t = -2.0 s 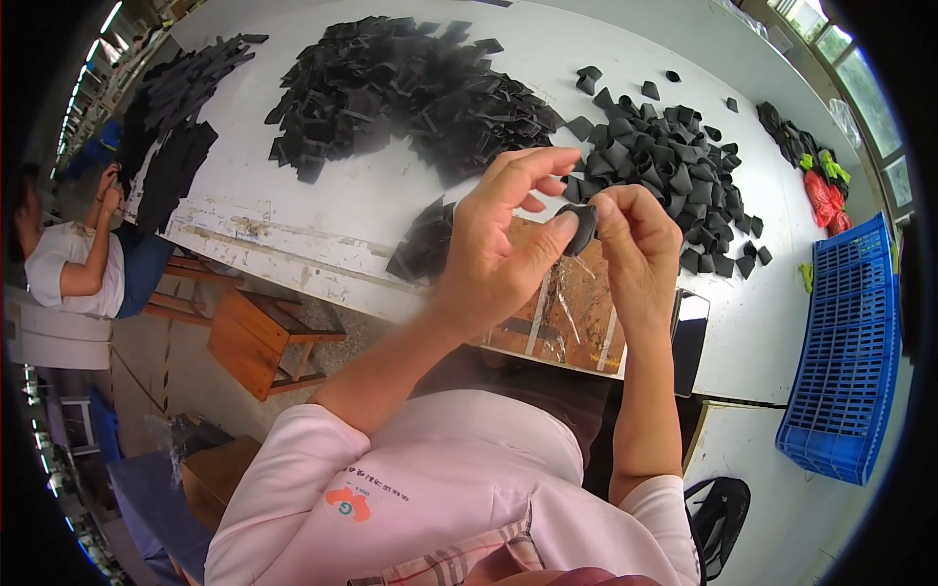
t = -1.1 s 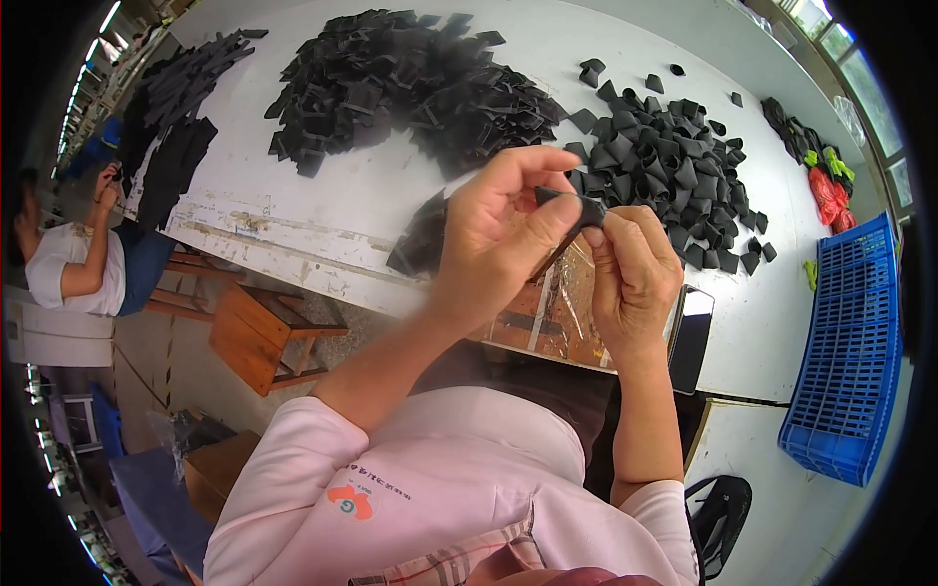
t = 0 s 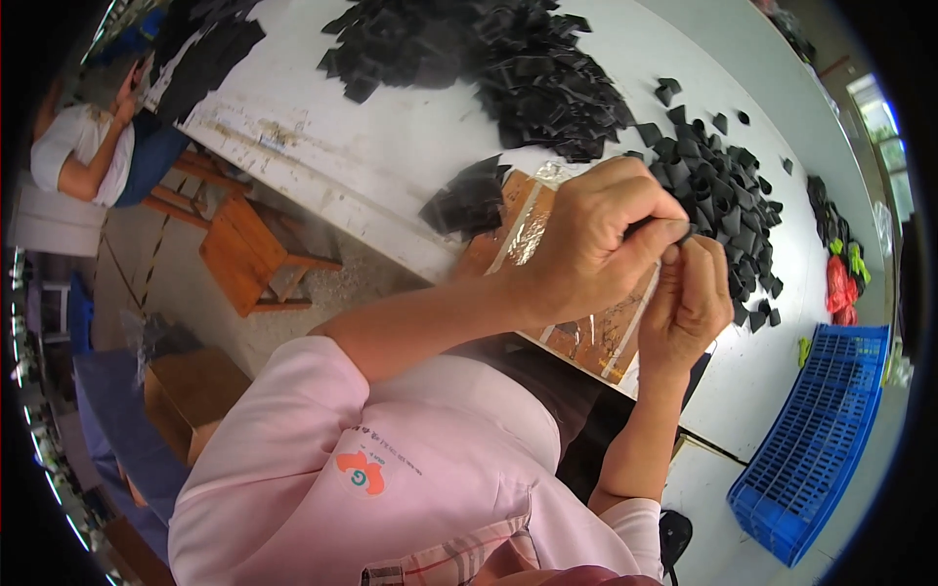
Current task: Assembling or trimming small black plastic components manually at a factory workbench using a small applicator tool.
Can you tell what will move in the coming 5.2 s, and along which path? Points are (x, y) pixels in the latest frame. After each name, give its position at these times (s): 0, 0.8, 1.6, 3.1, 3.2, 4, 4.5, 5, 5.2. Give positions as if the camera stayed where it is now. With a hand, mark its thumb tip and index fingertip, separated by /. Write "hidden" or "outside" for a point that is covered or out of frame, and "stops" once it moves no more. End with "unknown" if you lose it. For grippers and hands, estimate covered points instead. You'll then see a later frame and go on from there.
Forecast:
small black fabric sleeve: hidden hidden (492, 154) (568, 321) (569, 322) (561, 318) (574, 296) (573, 307) (585, 300)
left hand: (672, 225)/(672, 225) (484, 179)/(486, 163) (480, 151)/(477, 148) (560, 298)/(563, 299) (557, 297)/(560, 300) (550, 304)/(552, 303) (566, 304)/(566, 301) (566, 303)/(575, 286) (571, 284)/(582, 274)
right hand: (671, 244)/(674, 245) (757, 258)/(732, 238) (569, 301)/(565, 306) (594, 303)/(584, 299) (593, 303)/(585, 300) (583, 304)/(578, 297) (564, 314)/(583, 303) (586, 307)/(584, 302) (606, 303)/(594, 313)

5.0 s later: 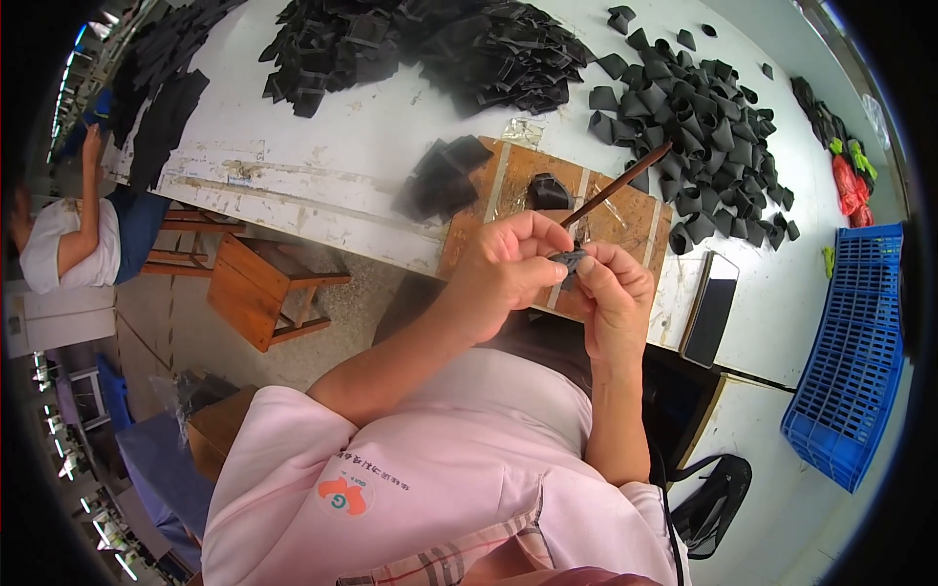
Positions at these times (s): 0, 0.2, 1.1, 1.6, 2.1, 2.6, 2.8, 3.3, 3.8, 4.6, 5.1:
small black fabric sleeve: (569, 265) (578, 255) (630, 174) (643, 182) (614, 136) (615, 160) (617, 155) (619, 159) (624, 162) (640, 173) (634, 177)
left hand: (559, 263)/(564, 243) (559, 241)/(568, 228) (610, 157)/(609, 132) (635, 166)/(656, 132) (576, 106)/(591, 98) (578, 140)/(590, 126) (622, 160)/(630, 140) (607, 160)/(613, 155) (614, 159)/(618, 151) (609, 156)/(626, 151) (593, 167)/(594, 166)
right hand: (584, 262)/(580, 257) (601, 253)/(590, 267) (647, 144)/(633, 187) (597, 213)/(655, 158) (619, 182)/(653, 161) (636, 185)/(647, 178) (640, 184)/(650, 179) (626, 179)/(634, 175) (632, 179)/(639, 175) (625, 186)/(633, 182) (623, 183)/(639, 192)

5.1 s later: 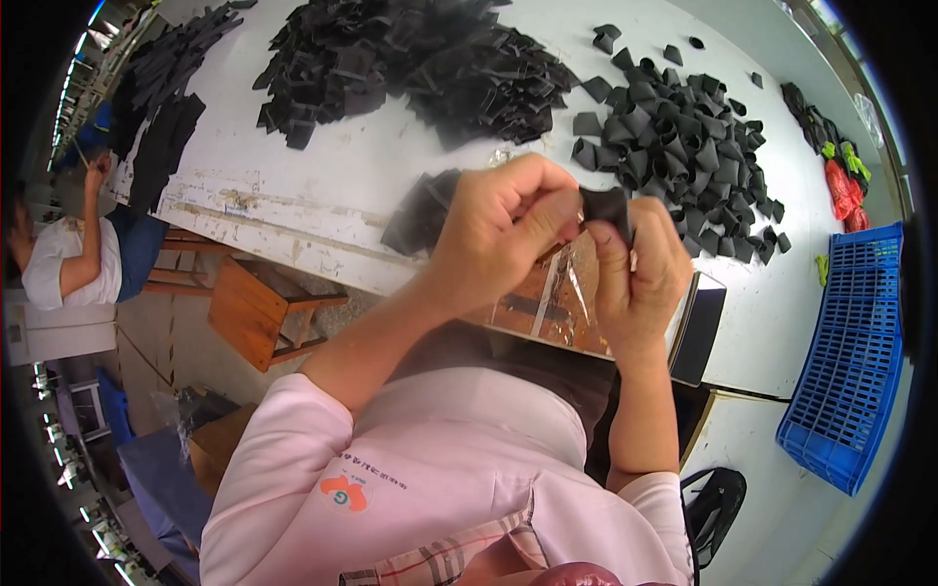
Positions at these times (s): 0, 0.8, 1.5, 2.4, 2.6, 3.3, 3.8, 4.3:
small black fabric sleeve: hidden (524, 231) (582, 335) (569, 337) (566, 336) (560, 278) (565, 276) (597, 190)
left hand: (565, 201)/(567, 200) (517, 248)/(510, 207) (576, 284)/(587, 300) (560, 318)/(559, 325) (556, 322)/(560, 322) (549, 279)/(549, 276) (551, 263)/(556, 252) (563, 169)/(577, 152)
right hand: (594, 218)/(610, 226) (547, 293)/(563, 271) (604, 312)/(602, 275) (580, 319)/(580, 285) (577, 317)/(577, 283) (569, 285)/(573, 277) (594, 276)/(582, 278) (631, 156)/(621, 198)

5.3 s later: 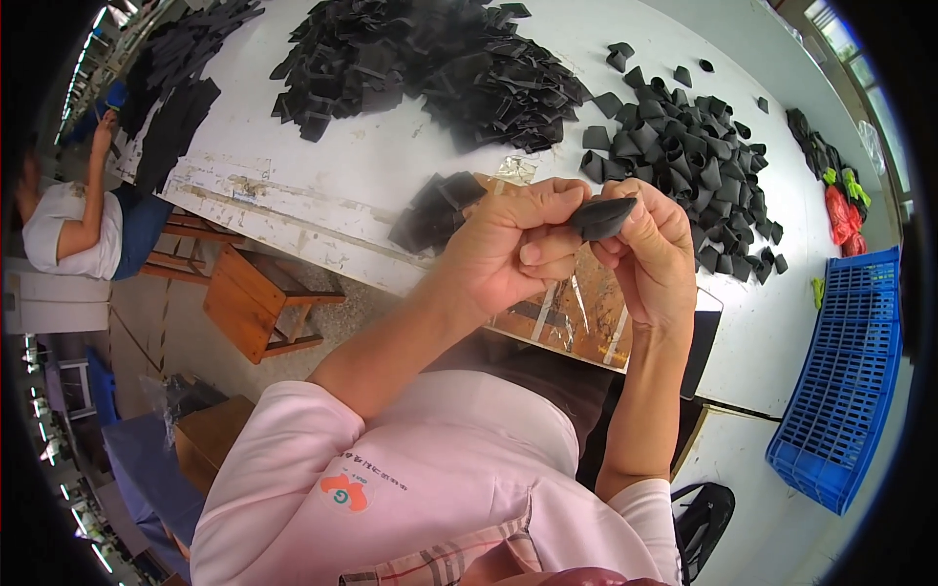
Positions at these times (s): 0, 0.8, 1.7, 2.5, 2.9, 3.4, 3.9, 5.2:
small black fabric sleeve: (601, 218) (617, 231) (594, 210) (598, 217) (623, 212) hidden hidden hidden
small black fabric sleeve: hidden hidden hidden hidden (446, 192) (466, 190) (489, 195) (554, 327)
left hand: (564, 189)/(591, 189) (612, 209)/(613, 198) (561, 180)/(555, 185) (574, 197)/(574, 182) (614, 210)/(611, 202) (461, 176)/(445, 149) (486, 176)/(487, 187) (539, 315)/(544, 311)
right hand: (636, 190)/(613, 222) (591, 241)/(627, 210) (609, 229)/(617, 216) (594, 230)/(608, 221) (617, 225)/(621, 223) (685, 235)/(649, 232) (564, 293)/(570, 282) (564, 307)/(569, 303)

